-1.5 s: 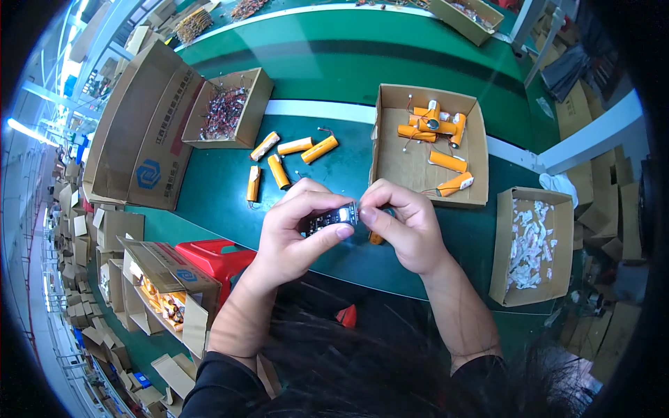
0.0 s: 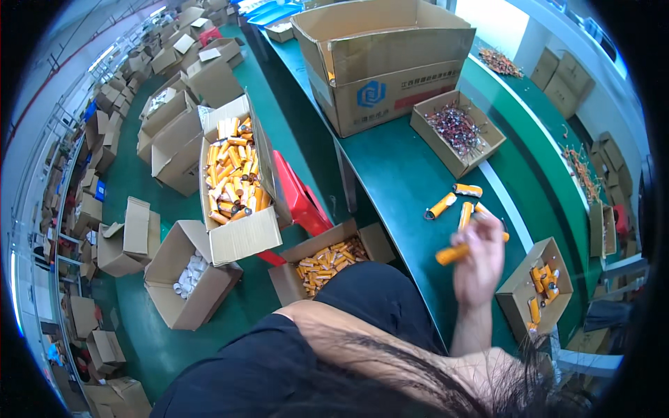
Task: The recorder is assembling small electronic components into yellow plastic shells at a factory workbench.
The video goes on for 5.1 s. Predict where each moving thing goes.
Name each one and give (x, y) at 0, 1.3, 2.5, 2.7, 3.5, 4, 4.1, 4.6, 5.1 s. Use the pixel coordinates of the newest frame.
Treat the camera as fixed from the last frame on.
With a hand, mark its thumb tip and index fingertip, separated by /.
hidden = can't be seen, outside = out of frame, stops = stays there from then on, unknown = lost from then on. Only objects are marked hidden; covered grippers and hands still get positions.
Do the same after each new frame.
small black circuit board: hidden hidden (539, 239) (518, 247) (517, 283) (517, 266) (519, 268) (511, 296) (510, 288)
yellow cylindrical cell with wire lead: (504, 236) (504, 236) (498, 285) (518, 311) (529, 318) (530, 325) (522, 318) (518, 325) (518, 328)
left hand: (509, 401)/(510, 389) outside/(440, 414) (548, 274)/(546, 270) (521, 285)/(523, 271) (519, 309)/(528, 296) (517, 297)/(523, 289) (521, 295)/(528, 290) (513, 304)/(523, 306) (510, 307)/(526, 303)
right hand: (471, 242)/(480, 219) (457, 270)/(459, 264) (501, 300)/(503, 292) (527, 317)/(528, 308) (533, 319)/(535, 316) (527, 329)/(536, 307) (524, 325)/(531, 296) (507, 312)/(513, 302) (518, 307)/(515, 302)

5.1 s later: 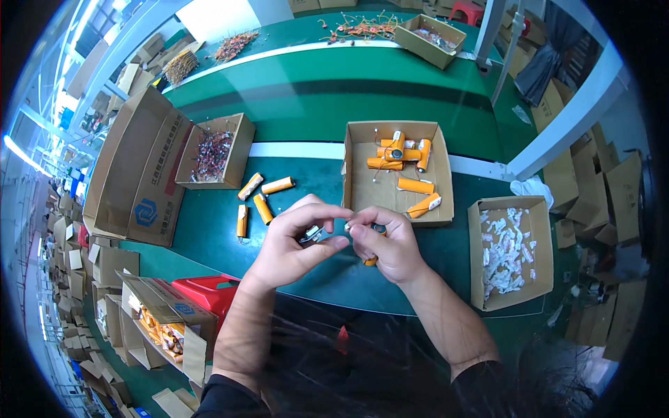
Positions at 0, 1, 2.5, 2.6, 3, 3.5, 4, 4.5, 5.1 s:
small black circuit board: (310, 235) (312, 245) (349, 230) (349, 230) (347, 224) (345, 226) (345, 227) (339, 213) (336, 224)
yellow cylindrical cell with wire lead: (373, 247) (374, 248) hidden (403, 242) (399, 240) (397, 240) (396, 239) (390, 226) (386, 236)
left hand: (341, 240)/(348, 224) (340, 238)/(340, 227) (349, 242)/(358, 217) (350, 242)/(359, 217) (347, 237)/(355, 214) (347, 238)/(354, 216) (345, 240)/(354, 218) (340, 227)/(345, 206) (341, 236)/(346, 212)
right hand: (354, 230)/(348, 228) (351, 232)/(346, 233) (369, 234)/(376, 232) (369, 234)/(376, 232) (367, 231)/(371, 226) (368, 228)/(369, 224) (365, 230)/(367, 225) (364, 219)/(363, 217) (364, 221)/(359, 223)

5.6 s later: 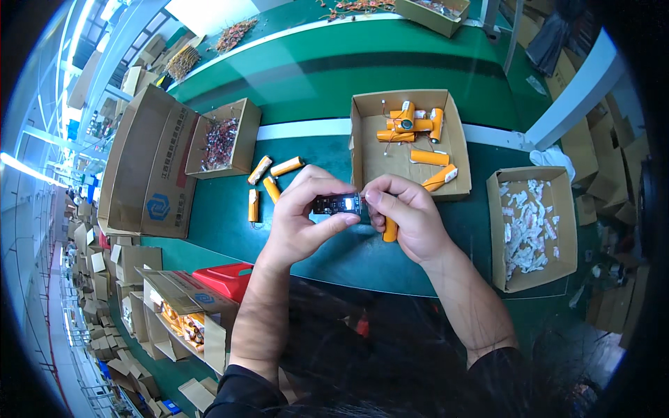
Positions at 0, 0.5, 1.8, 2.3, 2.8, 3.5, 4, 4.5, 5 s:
small black circuit board: (337, 204) (342, 203) (340, 204) (284, 168) (339, 286) (224, 224) (284, 191) (310, 235) (282, 217)
yellow cylindrical cell with wire lead: (391, 226) (391, 227) (391, 229) (422, 182) (421, 179) stops
yellow cylindrical cell with wire lead: (272, 190) (272, 190) (272, 190) (272, 190) (272, 190) (302, 204) (333, 218) (332, 228) (338, 233)
left hand: (354, 219)/(352, 191) (354, 216)/(352, 191) (352, 221)/(353, 192) (294, 184)/(288, 158) (339, 314)/(356, 283) (224, 239)/(279, 220) (322, 207)/(321, 194) (334, 240)/(336, 228) (319, 220)/(320, 215)
right hand: (372, 197)/(363, 199) (371, 198)/(363, 199) (371, 202)/(364, 206) (448, 175)/(413, 148) (357, 210)/(355, 191) (291, 220)/(278, 198) (328, 231)/(350, 161) (325, 229)/(332, 173) (318, 242)/(315, 218)

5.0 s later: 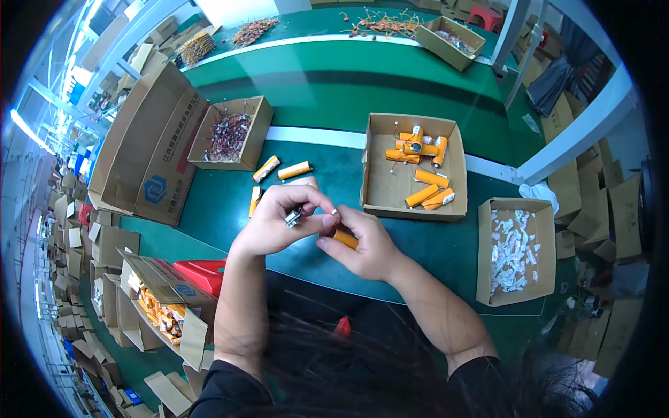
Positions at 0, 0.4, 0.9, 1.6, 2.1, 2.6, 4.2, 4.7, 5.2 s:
small black circuit board: (294, 216) (298, 205) (297, 217) (301, 221) (313, 225) (326, 225) (333, 213) (335, 207) (336, 207)
yellow cylindrical cell with wire lead: (344, 238) (342, 226) (363, 228) (359, 219) hidden hidden (376, 221) (379, 220) (371, 237)
left hand: (330, 223)/(332, 219) (335, 212)/(333, 206) (336, 220)/(334, 212) (339, 224)/(337, 210) (339, 262)/(352, 202) (324, 244)/(338, 208) (335, 225)/(340, 205) (333, 220)/(338, 203) (333, 219)/(338, 200)
right hand: (322, 244)/(323, 222) (330, 226)/(329, 216) (340, 228)/(341, 220) (342, 224)/(339, 221) (353, 218)/(346, 219) (357, 226)/(354, 228) (357, 220)/(354, 222) (356, 215)/(353, 219) (356, 210)/(351, 215)

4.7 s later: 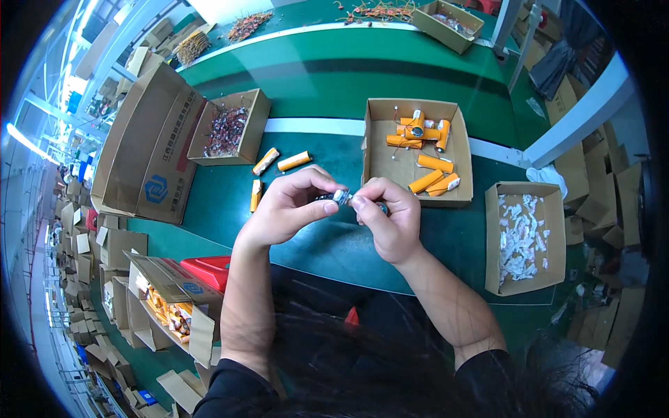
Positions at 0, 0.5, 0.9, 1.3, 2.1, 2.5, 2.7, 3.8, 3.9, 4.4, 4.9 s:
small black circuit board: (336, 196) (336, 196) (332, 201) (331, 205) (330, 187) (329, 190) (335, 190) (262, 141) (256, 129) (429, 202) (376, 178)
yellow cylindrical cell with wire lead: (380, 209) (373, 226) (372, 229) (372, 231) hidden hidden hidden hidden (364, 214) (226, 302) hidden
left hand: (334, 210)/(338, 192) (334, 209)/(338, 190) (334, 213)/(339, 192) (334, 217)/(340, 199) (335, 197)/(339, 178) (336, 202)/(341, 184) (334, 204)/(341, 185) (265, 158)/(270, 140) (266, 152)/(273, 135) (445, 225)/(439, 196) (374, 189)/(386, 171)
right hand: (357, 205)/(355, 208) (357, 199)/(352, 205) (357, 199)/(353, 206) (356, 202)/(351, 208) (356, 195)/(354, 192) (350, 203)/(351, 201) (352, 200)/(351, 201) (365, 188)/(362, 185) (360, 184)/(356, 178) (226, 272)/(219, 269) (284, 166)/(280, 152)

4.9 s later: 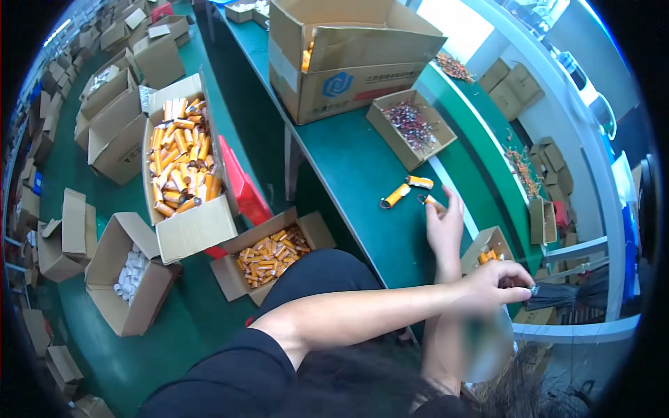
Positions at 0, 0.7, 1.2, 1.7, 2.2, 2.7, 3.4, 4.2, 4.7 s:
small black circuit board: (526, 291) (485, 248) (469, 264) (463, 254) (461, 264) (477, 262) (475, 270) (476, 280) (478, 286)
yellow cylindrical cell with wire lead: (433, 204) (457, 253) (473, 293) (462, 286) (468, 299) (475, 301) (465, 309) stops
left hand: (526, 295)/(528, 291) (496, 276)/(497, 268) (472, 290)/(474, 286) (467, 277)/(468, 274) (465, 279)/(466, 279) (473, 276)/(480, 273) (472, 281)/(488, 272) (467, 286)/(485, 278) (470, 291)/(489, 285)
right hand: (435, 203)/(441, 192) (457, 280)/(473, 267) (463, 294)/(492, 280) (452, 292)/(480, 273) (460, 289)/(476, 280) (472, 290)/(476, 286) (481, 290)/(481, 287) stops

